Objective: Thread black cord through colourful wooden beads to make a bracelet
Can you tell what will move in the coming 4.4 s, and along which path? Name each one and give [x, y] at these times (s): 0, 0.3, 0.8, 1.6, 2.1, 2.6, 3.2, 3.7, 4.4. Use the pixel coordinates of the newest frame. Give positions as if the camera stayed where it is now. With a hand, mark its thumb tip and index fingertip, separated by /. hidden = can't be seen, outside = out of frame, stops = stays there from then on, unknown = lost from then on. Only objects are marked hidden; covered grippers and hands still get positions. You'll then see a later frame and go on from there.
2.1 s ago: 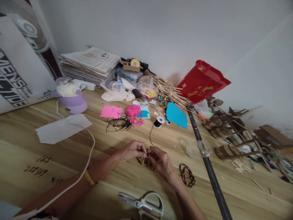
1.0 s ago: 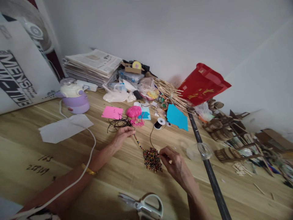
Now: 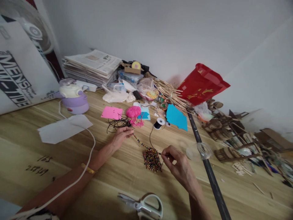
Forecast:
black cord strung with colourful wooden beads: [146, 147] [145, 147] [139, 160] [141, 163] [143, 160] [142, 160] [143, 160] [141, 158] [148, 161]
left hand: [135, 132]/[133, 131] [136, 132]/[133, 132] [148, 156]/[145, 153] [149, 165]/[148, 162] [150, 156]/[147, 157] [150, 158]/[147, 158] [150, 157]/[147, 157] [148, 154]/[145, 154] [148, 157]/[146, 157]
right hand: [163, 154]/[163, 159] [162, 154]/[162, 158] [153, 160]/[148, 162] [149, 161]/[146, 162] [154, 155]/[152, 158] [151, 156]/[149, 158] [150, 156]/[149, 160] [149, 156]/[148, 160] [149, 152]/[148, 156]

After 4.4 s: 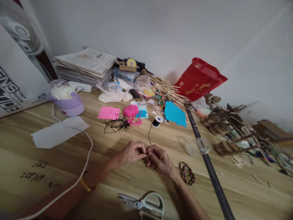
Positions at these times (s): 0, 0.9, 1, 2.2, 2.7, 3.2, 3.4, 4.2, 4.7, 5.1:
left hand: [146, 156]/[144, 156] [147, 152]/[145, 159] [147, 153]/[146, 158] [147, 152]/[147, 158] [149, 151]/[144, 150] [148, 155]/[144, 154] [147, 158]/[145, 156] [148, 155]/[146, 155] [145, 154]/[145, 156] [147, 156]/[145, 157]

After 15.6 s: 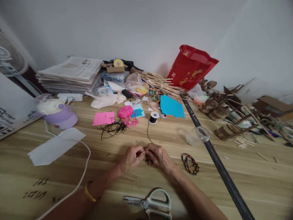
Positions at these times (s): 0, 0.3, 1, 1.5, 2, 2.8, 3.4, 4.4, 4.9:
left hand: [145, 153]/[140, 158] [145, 153]/[141, 158] [146, 153]/[145, 153] stops
right hand: [146, 151]/[147, 157] [146, 151]/[147, 156] [148, 150]/[146, 153] [148, 150]/[147, 151] [147, 152]/[145, 153] [148, 151]/[145, 153] [147, 151]/[145, 153] [147, 153]/[147, 157] [146, 152]/[148, 157]

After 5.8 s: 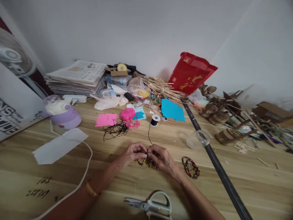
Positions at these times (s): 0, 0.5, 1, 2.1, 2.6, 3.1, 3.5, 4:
black cord strung with colourful wooden beads: [142, 160] [143, 160] [140, 163] [138, 159] [138, 157] [136, 151] [135, 149] [134, 147]
white-handled scissors: [148, 206] [148, 206] [148, 206] [148, 206] [148, 206] [148, 207] [152, 204] [152, 156]
left hand: [147, 157]/[145, 153] [146, 159]/[144, 156] [144, 160]/[143, 158] [144, 155]/[143, 154] [144, 152]/[143, 153] [141, 146]/[140, 147] [140, 144]/[138, 144] [138, 141]/[137, 141]
right hand: [149, 154]/[148, 157] [147, 156]/[148, 159] [147, 156]/[146, 160] [144, 155]/[144, 155] [148, 153]/[145, 152] [156, 215]/[145, 202] [162, 216]/[147, 201] [156, 173]/[146, 153]

